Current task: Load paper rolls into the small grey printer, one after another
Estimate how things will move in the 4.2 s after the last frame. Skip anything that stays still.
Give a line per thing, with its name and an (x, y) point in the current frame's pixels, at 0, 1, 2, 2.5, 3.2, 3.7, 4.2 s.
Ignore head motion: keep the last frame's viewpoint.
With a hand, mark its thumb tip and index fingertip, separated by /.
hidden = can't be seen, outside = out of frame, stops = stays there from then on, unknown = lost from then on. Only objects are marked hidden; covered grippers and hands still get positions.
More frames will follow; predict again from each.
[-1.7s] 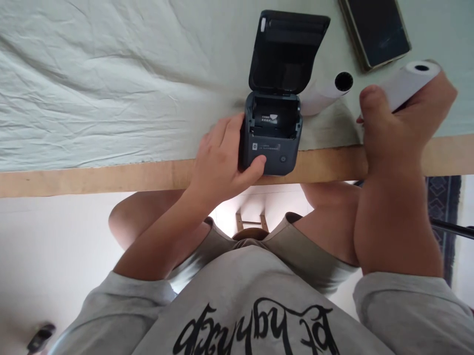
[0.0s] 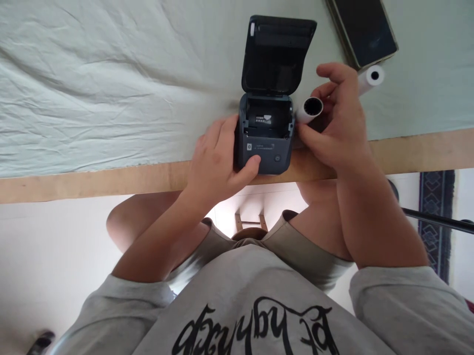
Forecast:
white paper roll with wide black core: (308, 112) (334, 92) (275, 101) (271, 102) (268, 128) (268, 132) (268, 132)
left hand: (256, 157)/(247, 121) (256, 157)/(246, 117) (258, 159)/(245, 112) (258, 160)/(246, 114) (251, 139)/(241, 93) (257, 152)/(249, 94) (256, 153)/(244, 91)
right hand: (291, 128)/(312, 75) (327, 100)/(328, 67) (270, 113)/(276, 114) (271, 111)/(278, 108) (275, 146)/(274, 152) (310, 110)/(317, 67) (333, 95)/(348, 33)

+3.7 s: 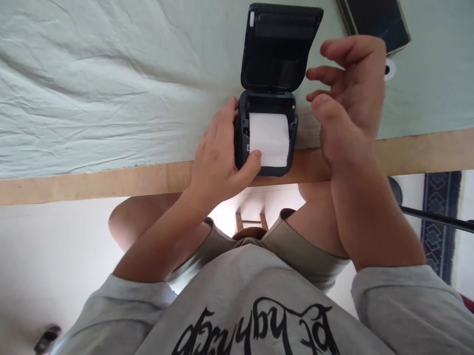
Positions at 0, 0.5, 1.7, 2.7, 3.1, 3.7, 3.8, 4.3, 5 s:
left hand: (258, 153)/(249, 91) (257, 154)/(244, 88) (266, 160)/(266, 115) (266, 157)/(268, 118) (265, 157)/(270, 116) (265, 156)/(267, 117) (266, 157)/(268, 118) (269, 157)/(264, 116) (269, 185)/(245, 117)
right hand: (315, 108)/(324, 61) (341, 92)/(358, 22) (277, 128)/(277, 94) (271, 135)/(270, 107) (271, 138)/(268, 108) (271, 133)/(281, 126) (272, 133)/(280, 125) (280, 121)/(286, 129) (288, 118)/(286, 101)

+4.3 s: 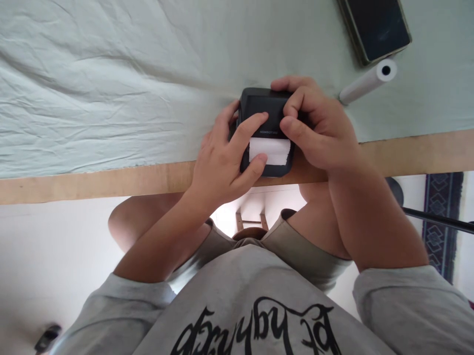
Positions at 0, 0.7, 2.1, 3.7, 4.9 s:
white paper roll with wide black core: (270, 133) (270, 133) (270, 133) (356, 101) (321, 102)
left hand: (268, 158)/(264, 116) (269, 185)/(245, 118) (253, 159)/(248, 116) (250, 171)/(249, 119) (252, 168)/(247, 119)
right hand: (279, 122)/(286, 129) (288, 118)/(286, 101) (315, 73)/(317, 93) (298, 122)/(295, 94) (354, 109)/(356, 63)

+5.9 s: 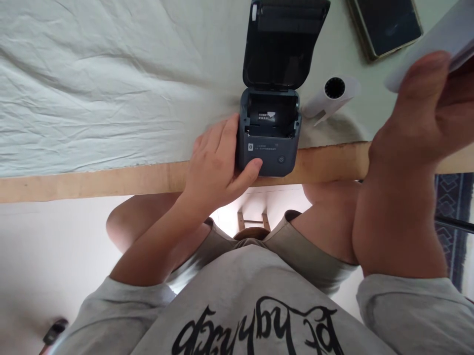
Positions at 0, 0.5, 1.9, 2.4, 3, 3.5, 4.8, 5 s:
white paper roll with narrow core: (433, 47) (274, 101) (271, 127) hidden hidden hidden hidden hidden
left hand: (262, 161)/(248, 116) (262, 161)/(247, 117) (267, 147)/(255, 103) (262, 140)/(251, 102) (263, 126)/(248, 110) (249, 119)/(247, 114) (257, 129)/(252, 107) (257, 132)/(255, 106)
right hand: (407, 72)/(428, 19) (283, 114)/(275, 115) unknown

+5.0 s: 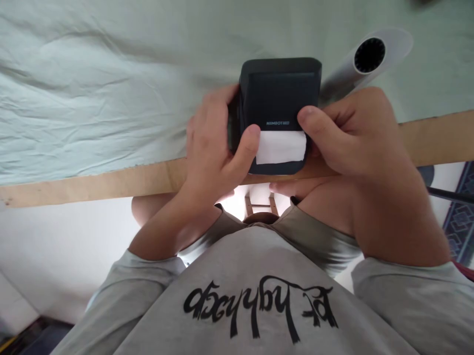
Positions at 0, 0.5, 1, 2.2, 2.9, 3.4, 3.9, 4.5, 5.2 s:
small grey printer with hinged lid: (278, 114) (277, 117) (277, 118) (276, 120) (272, 118) (266, 119) (263, 125) (266, 122) (269, 120)
white paper roll with narrow core: hidden hidden hidden hidden (278, 108) (376, 77) outside (433, 55) (456, 59)
white paper roll with wide black core: (357, 68) (357, 68) (357, 68) (357, 68) (357, 68) (357, 68) (357, 68) (357, 68) (349, 87)
left hand: (263, 129)/(259, 92) (264, 156)/(258, 95) (271, 183)/(256, 103) (264, 163)/(247, 108) (263, 164)/(250, 109) (251, 162)/(248, 109) (234, 160)/(244, 105) (233, 158)/(249, 109) (235, 154)/(242, 107)
right hand: (292, 113)/(324, 153) (295, 116)/(317, 155) (299, 115)/(326, 155) (285, 120)/(335, 121) (290, 92)/(281, 85) unknown

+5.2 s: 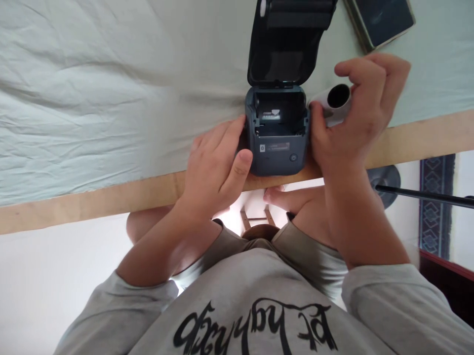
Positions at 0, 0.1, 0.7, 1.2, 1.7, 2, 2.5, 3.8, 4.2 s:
small grey printer with hinged lid: (277, 126) (278, 126) (277, 126) (278, 127) (276, 125) (276, 125) (274, 108) (278, 126) (278, 125)
white paper roll with wide black core: (332, 103) (332, 103) (343, 96) (337, 95) (300, 90) (300, 99) (279, 141) (281, 94) (281, 109)
left hand: (255, 152)/(249, 119) (256, 153)/(251, 118) (260, 156)/(252, 117) (265, 157)/(255, 115) (263, 158)/(254, 117) (263, 155)/(250, 108) (270, 158)/(274, 117) (269, 152)/(260, 101) (269, 154)/(259, 99)
right hand: (318, 107)/(330, 72) (312, 110)/(337, 69) (348, 112)/(371, 48) (346, 101)/(372, 36) (290, 101)/(301, 87) (294, 118)/(300, 94) (267, 148)/(283, 137) (278, 98)/(288, 99) (287, 110)/(292, 111)

